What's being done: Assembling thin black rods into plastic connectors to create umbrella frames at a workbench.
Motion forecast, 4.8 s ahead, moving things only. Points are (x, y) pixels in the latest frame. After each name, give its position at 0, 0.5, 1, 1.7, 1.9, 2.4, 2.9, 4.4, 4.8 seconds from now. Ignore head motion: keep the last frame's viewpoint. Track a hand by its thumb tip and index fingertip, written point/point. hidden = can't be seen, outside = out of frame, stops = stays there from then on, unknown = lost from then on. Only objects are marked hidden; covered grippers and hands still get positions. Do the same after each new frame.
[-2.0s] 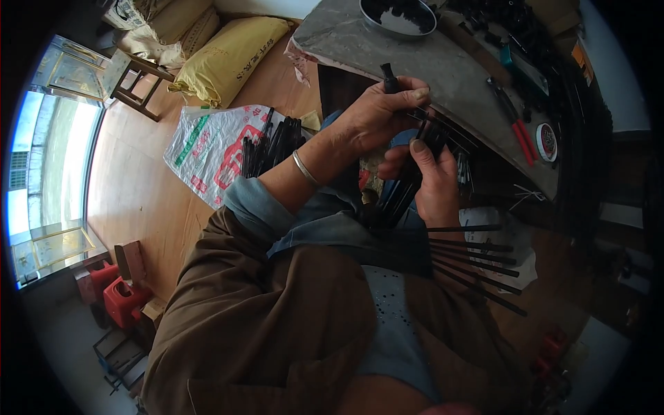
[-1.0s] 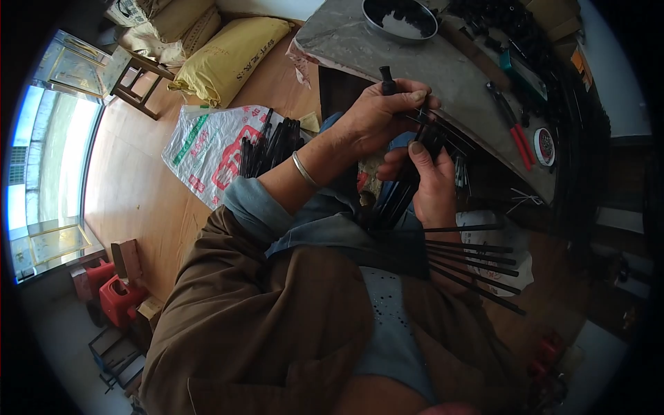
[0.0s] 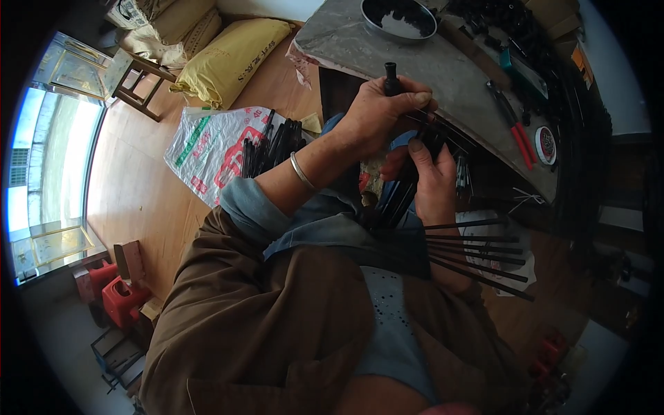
bundle of thin black umbrella ribs threaded on wire: (402, 191) (401, 192) (400, 191) (402, 196) (402, 194) (403, 196) (403, 197) (407, 204) (408, 205)
black plastic tubular connector: (393, 86) (395, 82) (408, 78) (380, 81) (375, 116) (379, 115) (376, 114) (388, 123) (387, 123)
left hand: (422, 95)/(427, 92) (424, 94)/(429, 91) (433, 102)/(426, 102) (412, 76)/(413, 101) (408, 126)/(410, 116) (413, 131)/(412, 121) (414, 129)/(417, 120) (422, 134)/(424, 129) (421, 131)/(423, 131)
right hand: (417, 139)/(410, 137) (416, 139)/(410, 134) (411, 139)/(403, 137) (417, 143)/(406, 142) (415, 141)/(404, 141) (411, 143)/(404, 142) (417, 143)/(407, 142) (414, 152)/(408, 164) (422, 153)/(408, 161)

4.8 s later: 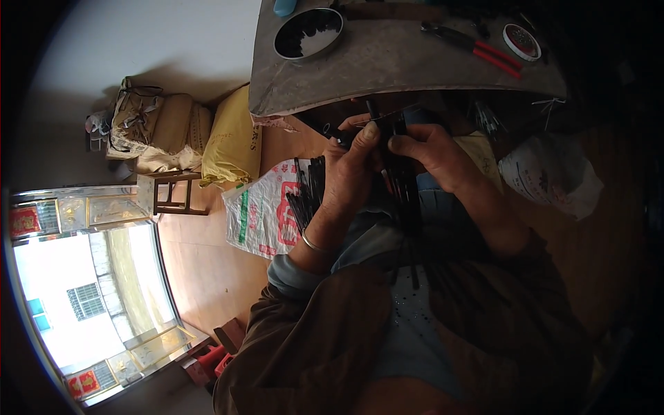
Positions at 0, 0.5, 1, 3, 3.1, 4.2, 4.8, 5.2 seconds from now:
black plastic tubular connector: (341, 137) (339, 142) (348, 144) (368, 85) (367, 85) (363, 94) (371, 91) (374, 90)
left hand: (371, 124)/(380, 120) (368, 133)/(374, 125) (380, 129)/(383, 123) (366, 82)/(375, 61) (366, 83)/(376, 62) (351, 86)/(376, 78) (358, 83)/(381, 73) (360, 83)/(380, 73)
right hand: (390, 140)/(388, 153) (388, 146)/(386, 159) (392, 142)/(386, 141) (382, 130)/(380, 133) (382, 130)/(380, 133) (380, 133)/(378, 136) (377, 137)/(379, 130) (380, 135)/(381, 128)

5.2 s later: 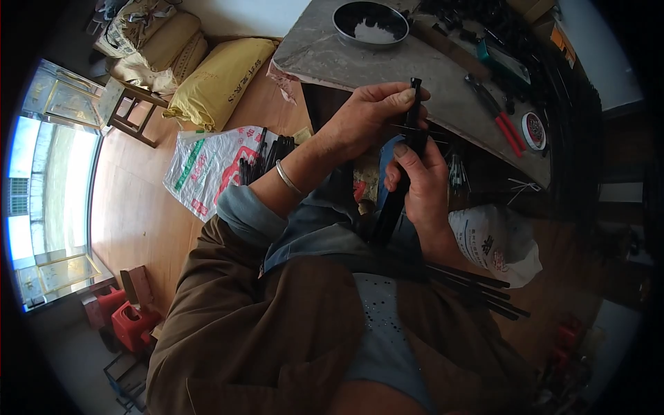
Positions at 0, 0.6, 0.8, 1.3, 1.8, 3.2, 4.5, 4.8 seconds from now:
bundle of thin black umbrella ribs threaded on wire: (391, 207) (391, 209) (393, 207) (395, 207) (399, 211) (385, 163) (381, 144) (384, 143)
black plastic tubular connector: (414, 105) (413, 105) (413, 104) (410, 108) (425, 117) (422, 91) (406, 84) (407, 85)
left hand: (409, 93)/(425, 94) (409, 91)/(425, 96) (408, 99)/(414, 101) (406, 144)/(407, 124) (414, 152)/(422, 136) (418, 115)/(414, 94) (406, 109)/(402, 102) (411, 112)/(411, 103)
right hand: (400, 145)/(400, 140) (404, 146)/(400, 142) (404, 146)/(399, 143) (402, 155)/(404, 145) (411, 160)/(398, 154) (410, 117)/(409, 104) (392, 126)/(396, 137) (394, 124)/(395, 136)

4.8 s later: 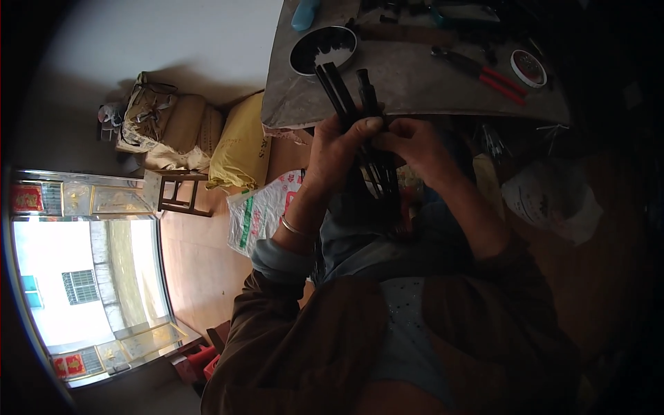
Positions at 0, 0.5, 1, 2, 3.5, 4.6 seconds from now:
left hand: (378, 122)/(379, 111) (372, 130)/(375, 124) (366, 121)/(384, 120) (361, 116)/(389, 118) (368, 126)/(373, 113) (367, 124)/(374, 112)
right hand: (375, 137)/(384, 145) (375, 140)/(380, 142) (373, 142)/(371, 124) (380, 140)/(371, 114) (382, 138)/(383, 138) (384, 134)/(382, 140)

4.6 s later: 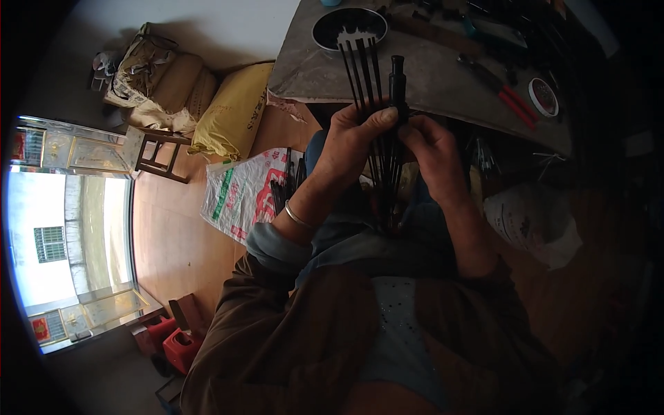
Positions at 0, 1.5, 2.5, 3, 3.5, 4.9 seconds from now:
black plastic tubular connector: (397, 85) (385, 84) (392, 88) (393, 86) (397, 86) (379, 81)
left hand: (389, 112)/(396, 101) (376, 111)/(390, 102) (379, 106)/(403, 111) (380, 103)/(406, 109) (379, 99)/(413, 108) (371, 97)/(395, 100)
right hand: (402, 126)/(398, 131) (390, 126)/(396, 138) (395, 128)/(390, 105) (395, 127)/(392, 105) (395, 131)/(397, 109) (405, 109)/(403, 114)

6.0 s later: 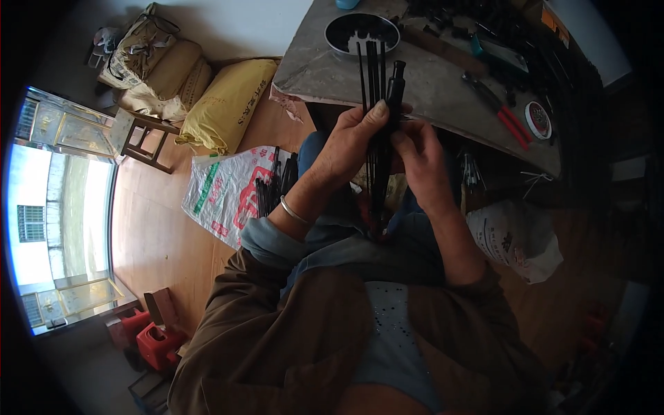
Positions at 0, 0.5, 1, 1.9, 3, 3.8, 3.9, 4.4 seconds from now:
bundle of thin black umbrella ribs threaded on wire: (379, 150) (367, 140) (339, 139) (344, 143) (367, 144) (374, 151) (377, 151) (385, 151)
black plastic tubular connector: (395, 88) (373, 70) (336, 74) (352, 79) (371, 84) (378, 89) (385, 89) (395, 91)
left hand: (384, 106)/(404, 110) (364, 88)/(382, 85) (327, 92)/(346, 88) (337, 93)/(362, 94) (363, 101)/(383, 108) (371, 105)/(388, 114) (376, 106)/(393, 116) (386, 107)/(401, 119)
right hand: (393, 132)/(397, 130) (384, 105)/(381, 119) (344, 111)/(347, 120) (354, 121)/(365, 127) (386, 112)/(387, 106) (403, 121)/(398, 124) (412, 113)/(405, 116) (414, 121)/(411, 119)

